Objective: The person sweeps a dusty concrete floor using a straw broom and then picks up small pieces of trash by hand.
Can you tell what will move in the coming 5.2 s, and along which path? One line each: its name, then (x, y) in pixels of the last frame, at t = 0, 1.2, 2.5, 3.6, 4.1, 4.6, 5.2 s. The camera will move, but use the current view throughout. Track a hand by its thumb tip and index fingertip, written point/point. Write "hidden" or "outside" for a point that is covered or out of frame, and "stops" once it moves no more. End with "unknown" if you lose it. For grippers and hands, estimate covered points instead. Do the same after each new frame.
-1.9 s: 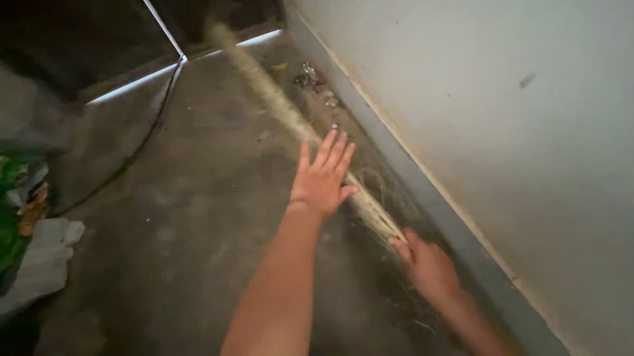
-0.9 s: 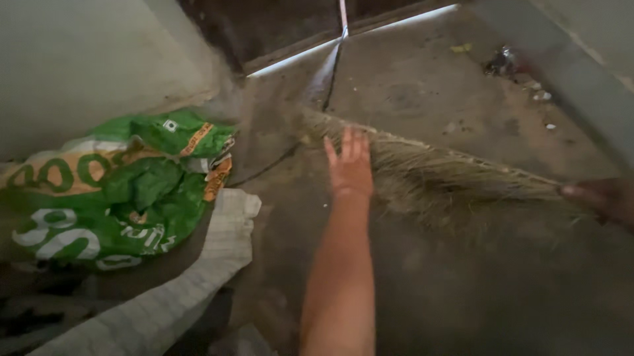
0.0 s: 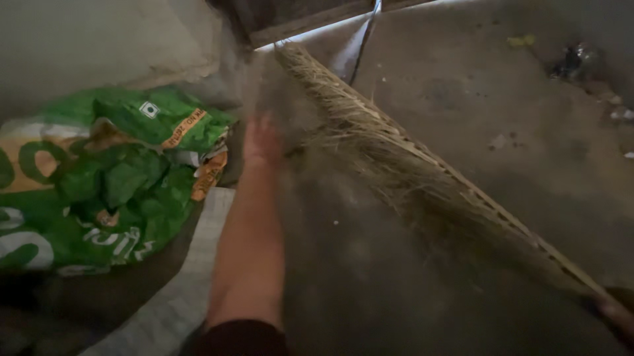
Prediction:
straw broom: (436, 168) (440, 165) (428, 153) (599, 96) (499, 233) (568, 148) (373, 157)
green printed plastic sack: (109, 178) (75, 173) (94, 192) (79, 200) (110, 198) stops
left hand: (279, 154)/(277, 133) (181, 200)/(147, 178) (189, 222)/(172, 186) (212, 185)/(204, 166) (348, 177)/(313, 144) (380, 196)/(350, 165) (314, 187)/(286, 179)
right hand: (573, 273)/(569, 281) (538, 250)/(559, 250) (503, 197)/(511, 191) outside (583, 288)/(588, 267) (601, 205)/(591, 226) (379, 199)/(386, 170)

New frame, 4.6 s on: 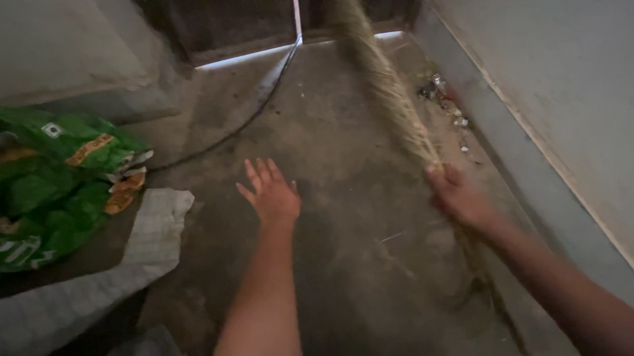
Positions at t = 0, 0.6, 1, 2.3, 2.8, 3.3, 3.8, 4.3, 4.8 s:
straw broom: (411, 133) (282, 149) (277, 139) (260, 154) (300, 138) (293, 161) (405, 213) (325, 165) (290, 141)
left hand: (293, 182)/(266, 158) (240, 182)/(214, 178) (228, 175)/(205, 176) (225, 188)/(207, 187) (242, 179)/(220, 173) (258, 169)/(239, 160) (270, 172)/(252, 157) (274, 176)/(258, 166) (252, 191)/(235, 182)
right hand: (431, 169)/(434, 187) (288, 181)/(295, 160) (279, 160)/(283, 147) (264, 178)/(265, 173) (302, 155)/(307, 147) (311, 191)/(310, 187) (498, 265)/(476, 234) (373, 208)/(354, 188) (312, 174)/(320, 175)

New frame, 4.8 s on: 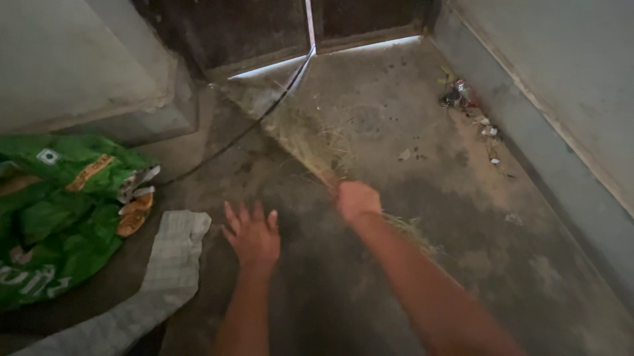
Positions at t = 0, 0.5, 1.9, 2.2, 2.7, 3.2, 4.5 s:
straw broom: (312, 158) (478, 135) (409, 150) (368, 150) (429, 134) (396, 152) (415, 149)
left hand: (274, 212)/(257, 201) (291, 205)/(277, 194) (296, 212)/(282, 198) (313, 216)/(299, 200) (286, 212)/(273, 198) (297, 209)/(286, 199) (320, 203)/(306, 198)
right hand: (336, 192)/(343, 192) (479, 169)/(484, 154) (408, 160)/(399, 163) (394, 174)/(393, 180) (432, 165)/(441, 150) (427, 199)/(416, 178) (445, 175)/(447, 162)

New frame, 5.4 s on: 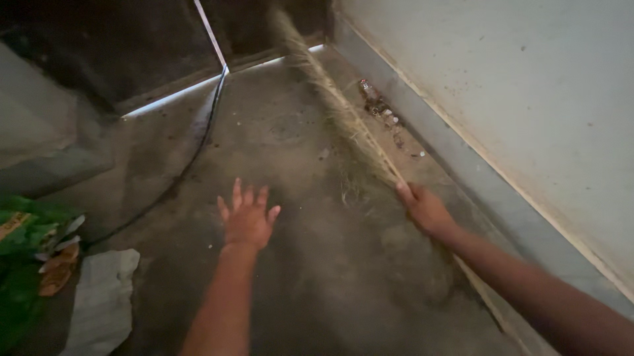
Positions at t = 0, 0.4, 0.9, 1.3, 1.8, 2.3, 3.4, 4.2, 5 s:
straw broom: (371, 148) (389, 213) (320, 230) (346, 170) (336, 216) (361, 159) (332, 226) (301, 215) (303, 213)
left hand: (278, 208)/(264, 188) (268, 224)/(252, 212) (267, 222)/(242, 207) (254, 241)/(237, 230) (252, 242)/(236, 223) (291, 185)/(274, 173) (286, 233)/(301, 216) (244, 241)/(256, 214) (251, 246)/(260, 218)
right hand: (400, 185)/(403, 199) (455, 237)/(458, 247) (368, 252)/(369, 253) (388, 187)/(399, 199) (391, 219)/(396, 223) (375, 192)/(381, 198) (506, 134)/(540, 99) (486, 152)/(502, 118) (491, 177)/(499, 148)

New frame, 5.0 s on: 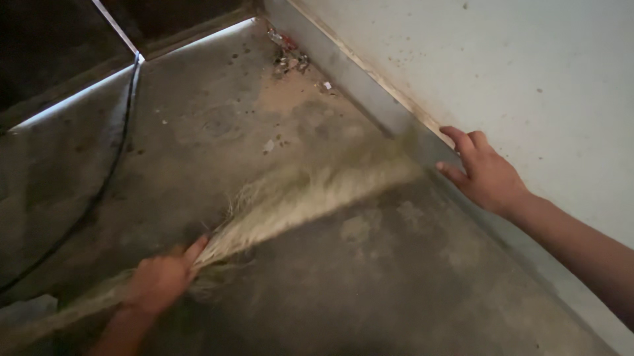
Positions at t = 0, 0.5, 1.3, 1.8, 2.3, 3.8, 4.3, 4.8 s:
straw broom: (253, 222) (251, 176) (258, 114) (397, 162) (365, 135) (218, 223) (235, 156) (238, 146)
left hand: (195, 271)/(203, 237) (190, 193)/(193, 186) (271, 137)/(258, 141) (303, 182)/(270, 163) (288, 180)/(250, 160) (176, 245)/(139, 221) (161, 259)/(127, 237) (158, 264)/(129, 241)
right hand: (442, 167)/(448, 132) (443, 172)/(447, 137) (355, 203)/(356, 154) (435, 217)/(443, 191) (383, 163)/(390, 157) (259, 238)/(270, 248) (234, 169)/(238, 177) (240, 165)/(243, 173)

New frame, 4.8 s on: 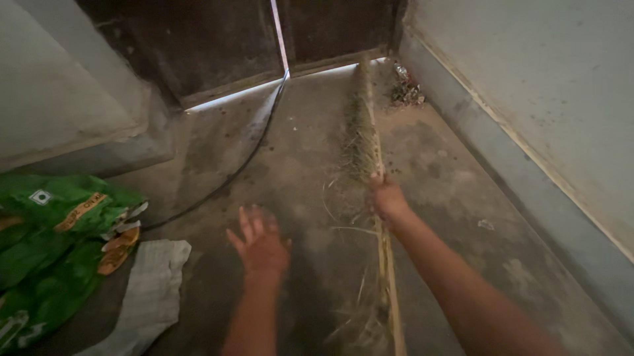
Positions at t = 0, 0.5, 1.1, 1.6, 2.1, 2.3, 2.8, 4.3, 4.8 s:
straw broom: (372, 158) (389, 171) (413, 182) (250, 172) (189, 184) (185, 183) (216, 186) (274, 153) (339, 194)
left hand: (288, 242)/(268, 215) (295, 240)/(277, 214) (316, 239)/(297, 209) (272, 204)/(257, 196) (186, 216)/(183, 215) (174, 235)/(162, 214) (208, 223)/(203, 219) (289, 178)/(269, 163) (321, 162)/(271, 150)
right hand: (372, 175)/(367, 183) (400, 196)/(403, 199) (424, 210)/(421, 211) (321, 247)/(328, 214) (382, 258)/(388, 243) (390, 255)/(390, 238) (399, 263)/(399, 250) (388, 208)/(390, 178) (381, 243)/(360, 202)

